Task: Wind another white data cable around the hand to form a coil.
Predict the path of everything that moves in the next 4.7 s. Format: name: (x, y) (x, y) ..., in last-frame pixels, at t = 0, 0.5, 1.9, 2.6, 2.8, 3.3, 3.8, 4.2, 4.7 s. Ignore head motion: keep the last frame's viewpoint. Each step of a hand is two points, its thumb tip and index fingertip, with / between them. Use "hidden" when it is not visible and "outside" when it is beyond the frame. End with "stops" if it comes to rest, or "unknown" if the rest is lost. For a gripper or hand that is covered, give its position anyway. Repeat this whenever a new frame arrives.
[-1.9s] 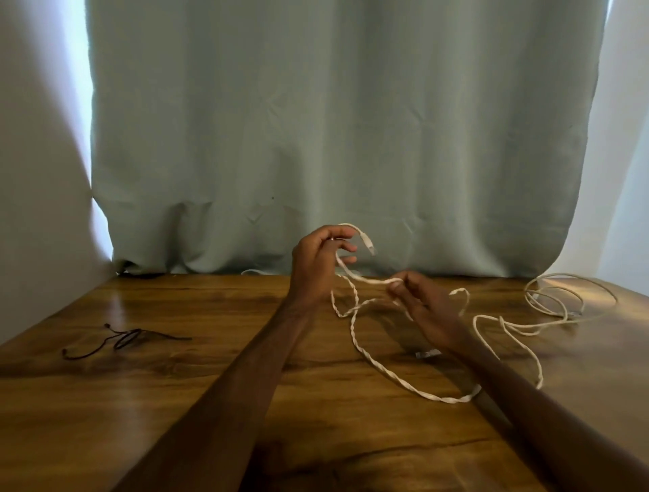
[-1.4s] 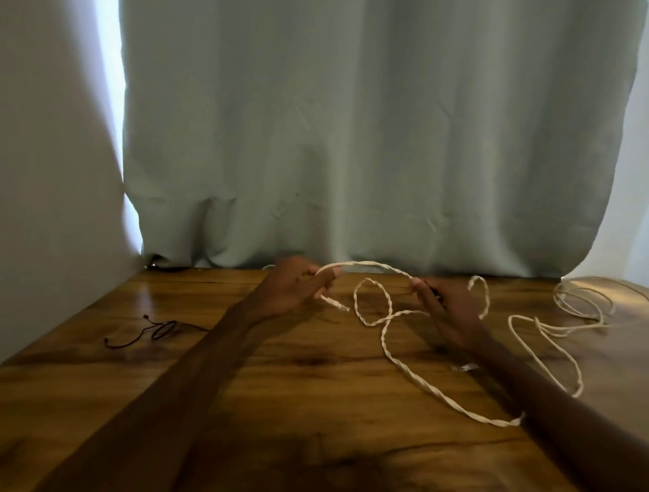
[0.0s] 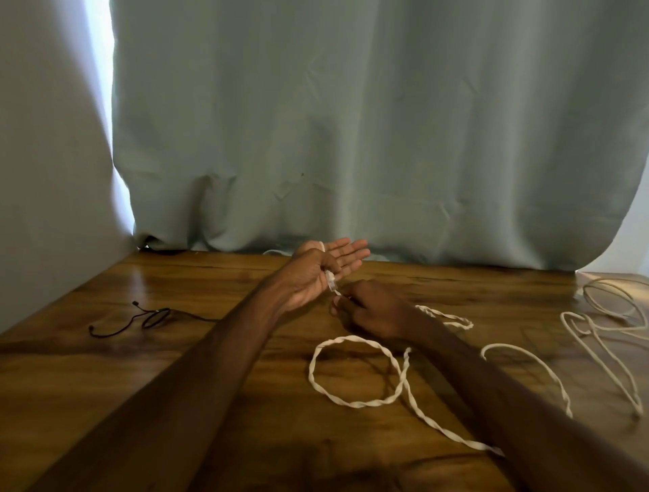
white twisted data cable: (403, 379) (402, 381) (446, 327) (411, 383) (412, 386) (392, 337) (406, 342) (364, 290) (416, 306)
left hand: (339, 274)/(354, 244) (335, 237)/(363, 244) (372, 258)/(350, 283) (349, 258)/(354, 248) (335, 252)/(332, 248) (314, 245)/(307, 234) (307, 251)/(300, 238) (338, 260)/(342, 270) (344, 246)/(328, 287)
right hand: (336, 296)/(336, 309) (340, 297)/(338, 312) (398, 242)/(388, 246) (332, 316)/(333, 316) (325, 310)/(328, 315) (319, 302)/(323, 300) (326, 314)/(304, 305) (343, 280)/(322, 312) (374, 226)/(385, 254)

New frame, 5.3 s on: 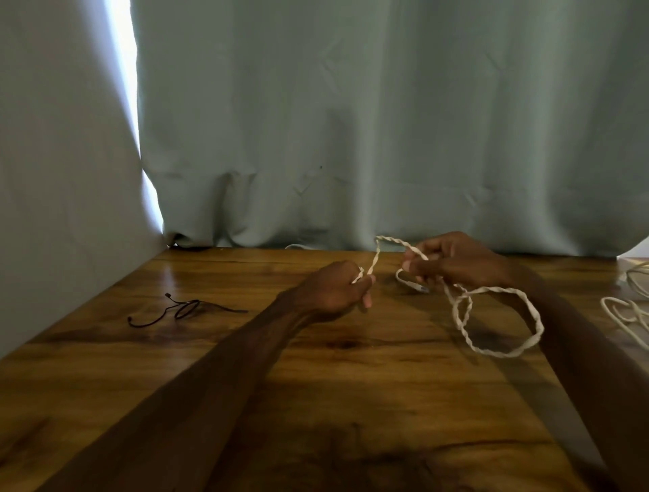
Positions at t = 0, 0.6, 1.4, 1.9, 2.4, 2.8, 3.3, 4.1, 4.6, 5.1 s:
white twisted data cable: (456, 290) (402, 274) (425, 289) (381, 277) (359, 274) (344, 273) (350, 269) (355, 266) (376, 248) (398, 278)
left hand: (374, 273)/(367, 305) (375, 290)/(359, 306) (439, 320)/(421, 325) (381, 218)/(407, 210) (354, 231)/(359, 222) (338, 232)/(344, 221) (346, 242)/(348, 231) (366, 247)/(383, 244) (381, 220)/(389, 259) (411, 238)/(405, 254)
right hand: (406, 267)/(405, 265) (440, 300)/(421, 277) (422, 224)/(416, 240) (385, 287)/(387, 306) (369, 285)/(378, 314) (359, 297)/(372, 327) (361, 287)/(377, 316) (374, 284)/(393, 307) (394, 245)/(388, 259) (407, 229)/(390, 240)

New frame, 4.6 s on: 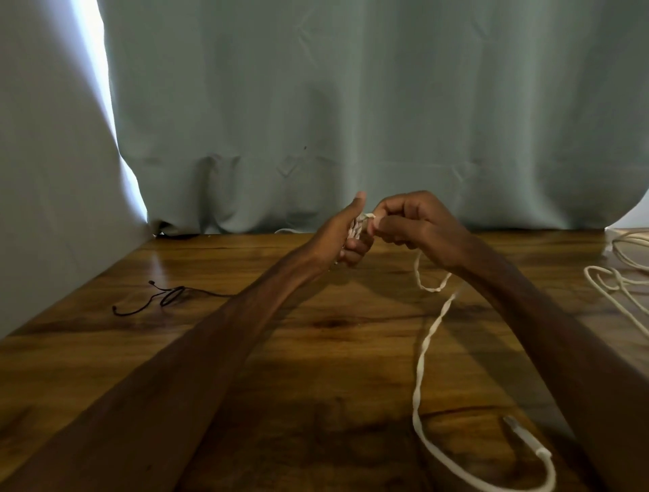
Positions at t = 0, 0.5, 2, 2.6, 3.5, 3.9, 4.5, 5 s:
white twisted data cable: (360, 225) (382, 255) (366, 275) (407, 240) (355, 239) (374, 240) (363, 234) (349, 213)
left hand: (365, 197)/(373, 236) (394, 213)/(386, 229) (352, 241)/(355, 256) (382, 240)/(374, 275) unknown
right hand: (378, 221)/(372, 236) (390, 205)/(373, 217) (367, 276)/(357, 283) (429, 188)/(423, 187) (381, 237)/(370, 241) (405, 235)/(415, 229) (455, 213)/(448, 208) (485, 179)/(487, 192)

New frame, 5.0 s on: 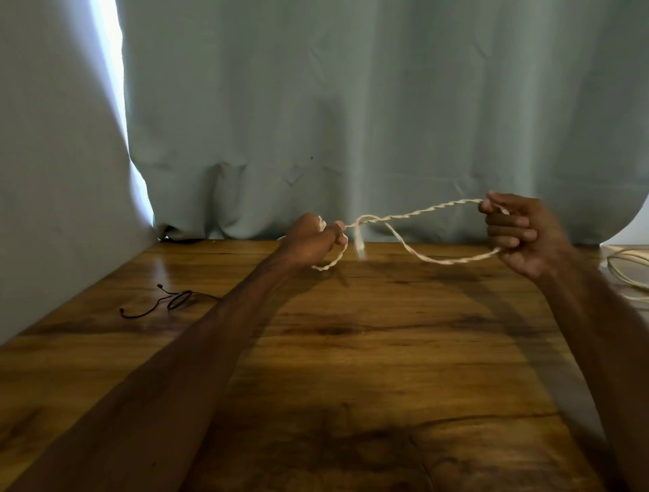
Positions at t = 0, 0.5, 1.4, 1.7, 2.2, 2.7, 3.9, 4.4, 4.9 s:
white twisted data cable: (355, 223) (350, 236) (380, 239) (352, 274) (377, 287) (378, 289) (337, 261) (370, 244) (365, 258)
left hand: (342, 219)/(341, 244) (342, 231)/(342, 251) (362, 231)/(369, 239) (399, 224)/(391, 239) (414, 241)/(441, 259) (421, 237)/(415, 249) (349, 245)/(358, 246) (387, 218)/(401, 263) (388, 225)/(414, 217)
right hand: (487, 195)/(489, 208) (434, 264)/(446, 260) (376, 249)/(380, 272) (382, 233)/(385, 256) (403, 234)/(405, 218) (400, 233)/(406, 222) (355, 270)/(361, 290) (395, 222)/(387, 221) (369, 277)/(365, 290)

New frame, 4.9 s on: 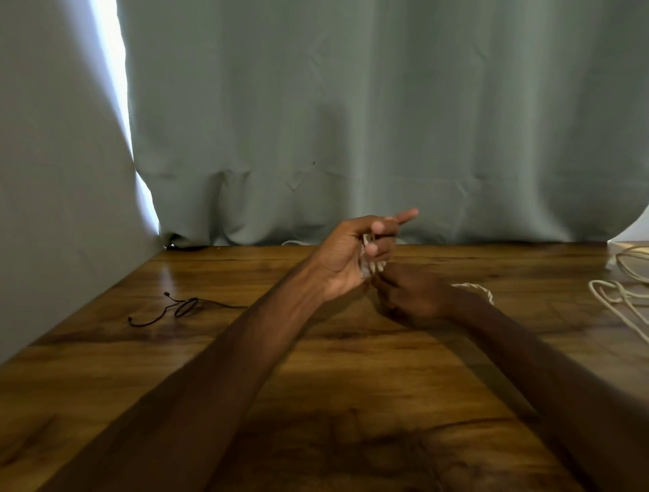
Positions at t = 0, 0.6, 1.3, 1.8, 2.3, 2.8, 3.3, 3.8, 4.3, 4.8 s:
white twisted data cable: (369, 262) (321, 254) (346, 260) (381, 281) (337, 247) (308, 227) (349, 260) (361, 273) (336, 260) (349, 269)
left hand: (391, 228)/(417, 220) (332, 234)/(335, 227) (358, 226)/(367, 276) (401, 229)/(401, 245) (346, 219)/(356, 218) (324, 230)/(333, 227) (363, 228)/(372, 284) (384, 227)/(394, 241) (346, 236)/(357, 244) (366, 217)/(374, 274)
right hand: (374, 280)/(371, 294) (353, 282)/(353, 304) (392, 224)/(384, 238) (387, 259)/(381, 261) (339, 301)/(349, 306) (353, 262)/(363, 285) (404, 217)/(391, 232) (364, 274)/(362, 291) (345, 283)/(345, 281) (362, 269)/(365, 253)

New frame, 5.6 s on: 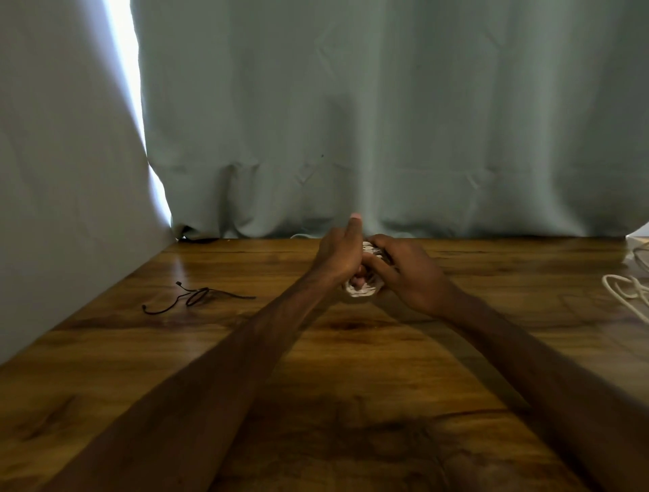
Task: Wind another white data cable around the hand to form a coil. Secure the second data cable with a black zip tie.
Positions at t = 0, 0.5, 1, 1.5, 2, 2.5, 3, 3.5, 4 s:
white twisted data cable: (363, 274) (365, 271) (293, 263) (189, 221) (179, 227) (174, 228) (181, 241) (270, 232) (332, 232)
black zip tie: (165, 310) (165, 310) (165, 310) (165, 310) (165, 310) (165, 310) (158, 297) (314, 233) hidden
left hand: (355, 212)/(364, 254) (363, 228)/(365, 253) (289, 227)/(286, 246) (166, 199)/(162, 216) (151, 208)/(156, 225) (146, 211)/(158, 228) (151, 220)/(176, 238) (252, 208)/(259, 224) (300, 214)/(313, 224)
right hand: (361, 253)/(361, 259) (366, 237)/(360, 250) (293, 231)/(284, 237) (226, 266)/(224, 265) (204, 293)/(203, 296) (176, 280)/(168, 283) (157, 301)/(157, 306) (311, 242)/(308, 243) (325, 254)/(327, 263)

